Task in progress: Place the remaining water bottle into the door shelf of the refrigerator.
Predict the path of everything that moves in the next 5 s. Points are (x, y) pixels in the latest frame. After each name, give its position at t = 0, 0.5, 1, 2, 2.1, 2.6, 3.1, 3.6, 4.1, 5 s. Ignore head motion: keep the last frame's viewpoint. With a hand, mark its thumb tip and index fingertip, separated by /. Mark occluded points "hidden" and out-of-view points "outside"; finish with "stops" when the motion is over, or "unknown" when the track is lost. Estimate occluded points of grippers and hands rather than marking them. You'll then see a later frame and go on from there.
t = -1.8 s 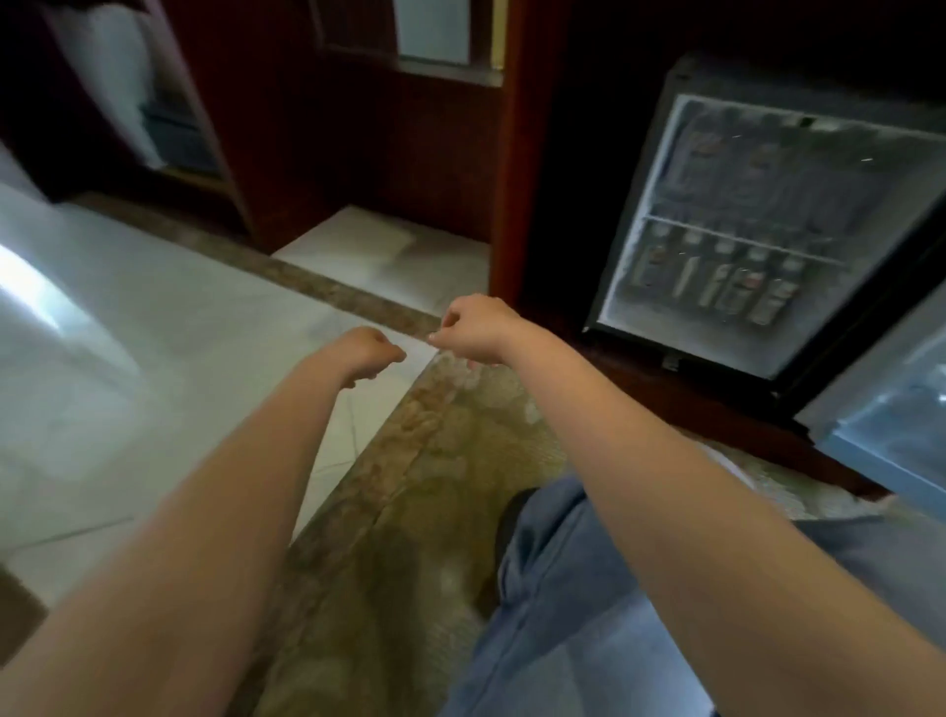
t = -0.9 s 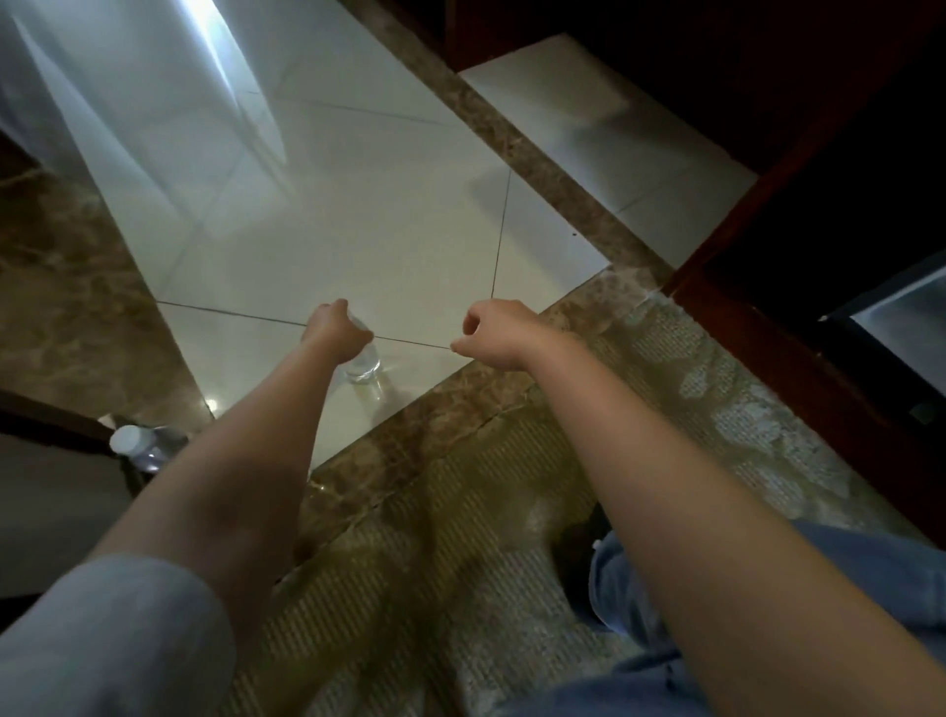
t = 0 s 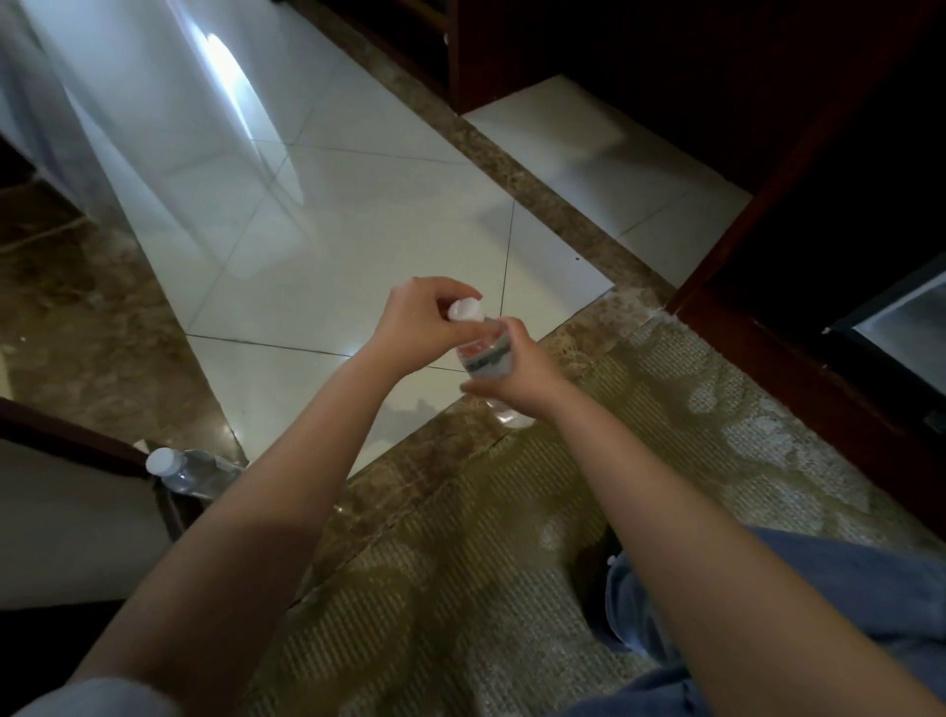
red-labeled water bottle: (491, 364) (442, 402) (390, 421) (668, 331) (774, 311) outside outside outside outside outside
clear water bottle with green label: (309, 486) (309, 486) (309, 486) (478, 340) (533, 314) outside outside outside outside outside
left hand: (489, 323)/(479, 294) (343, 334)/(360, 351) (307, 474)/(257, 444) (508, 340)/(474, 313) (571, 313)/(538, 284) outside outside outside outside outside
right hand: (457, 387)/(485, 329) (398, 417)/(430, 370) (349, 445)/(378, 391) (612, 342)/(668, 279) (709, 322)/(772, 263) outside outside outside outside outside

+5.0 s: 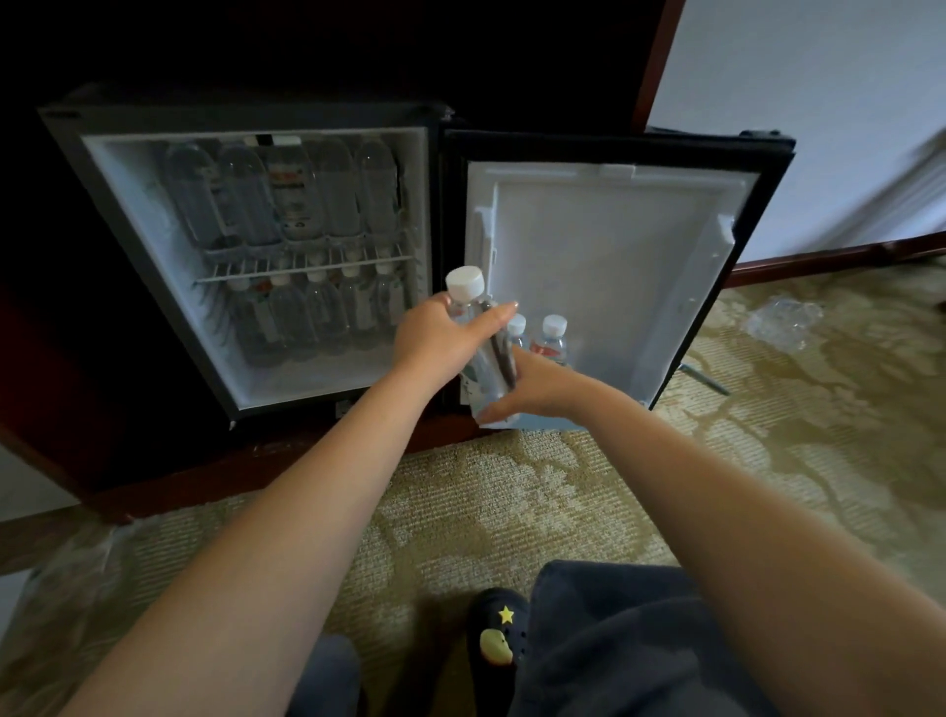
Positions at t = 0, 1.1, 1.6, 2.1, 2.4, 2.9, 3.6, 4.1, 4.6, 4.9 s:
clear water bottle with green label: (482, 343) (605, 355) (585, 363) stops
left hand: (512, 299)/(477, 309) (548, 343)/(522, 324) (542, 343)/(519, 311) (453, 327)/(438, 348) (252, 404)/(239, 419) outside unknown
right hand: (474, 423)/(474, 367) (574, 363)/(605, 370) (570, 378)/(604, 372) (511, 380)/(507, 378) (348, 409)/(362, 403) outside unknown

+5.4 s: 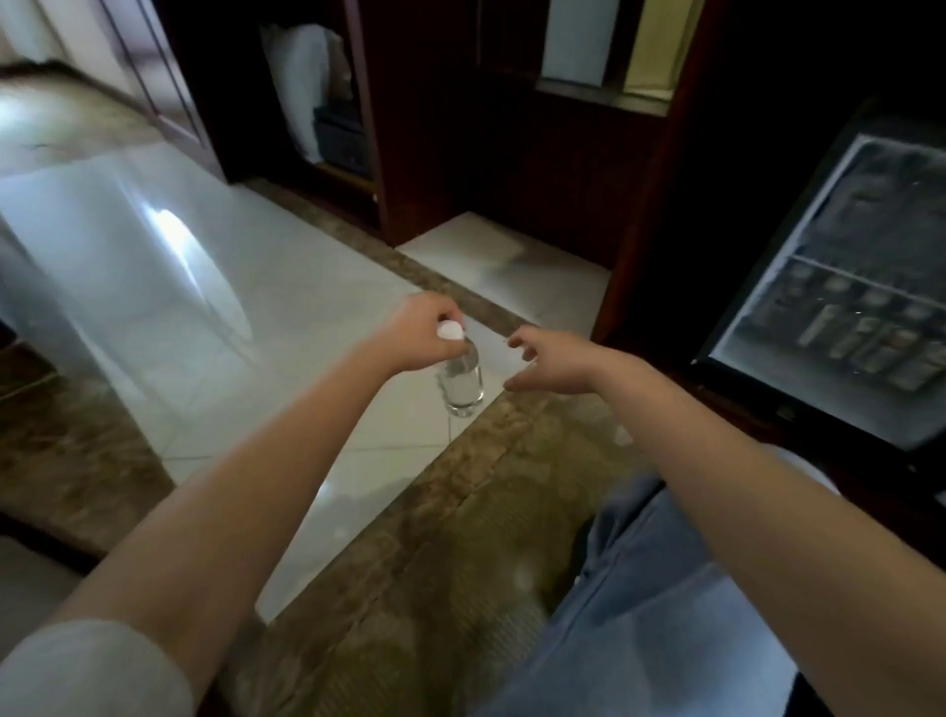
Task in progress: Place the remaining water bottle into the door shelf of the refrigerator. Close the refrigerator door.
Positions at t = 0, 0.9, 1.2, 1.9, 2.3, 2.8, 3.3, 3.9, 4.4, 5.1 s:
clear water bottle with white cap: (458, 370) outside outside outside outside outside outside stops
left hand: (467, 346)/(461, 333) outside outside outside outside outside outside outside outside outside
right hand: (499, 382)/(502, 339) outside outside outside outside outside outside outside outside outside

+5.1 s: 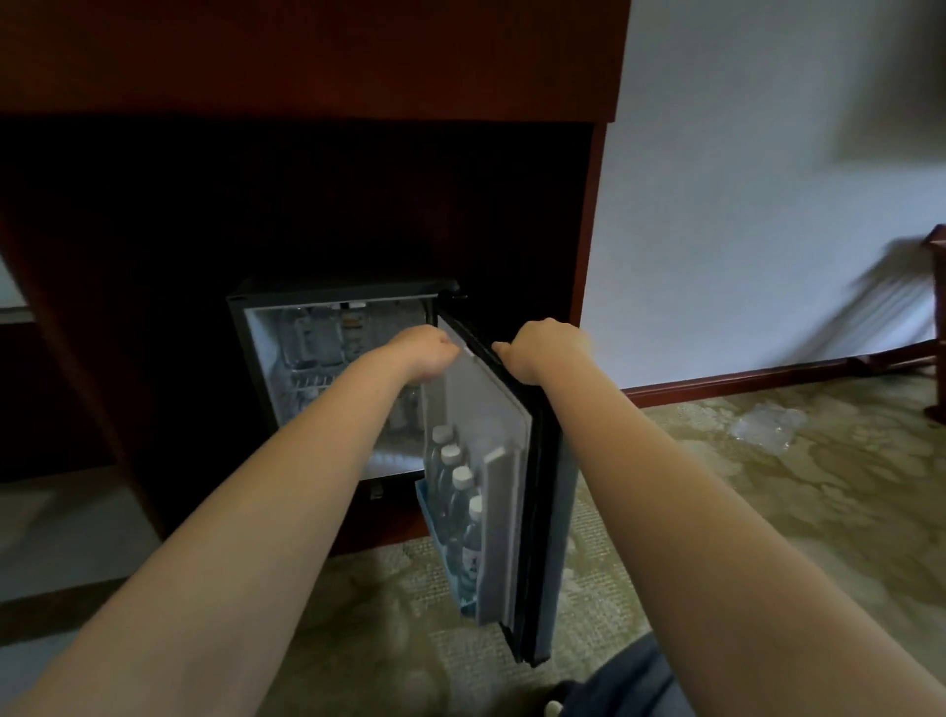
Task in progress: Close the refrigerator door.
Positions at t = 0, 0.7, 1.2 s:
mini refrigerator door: (495, 480) (354, 459) (336, 401)
left hand: (454, 343)/(449, 368) (293, 364)/(283, 379) (253, 342)/(243, 333)
right hand: (498, 338)/(532, 344) (374, 364)/(353, 332) (326, 338)/(309, 307)

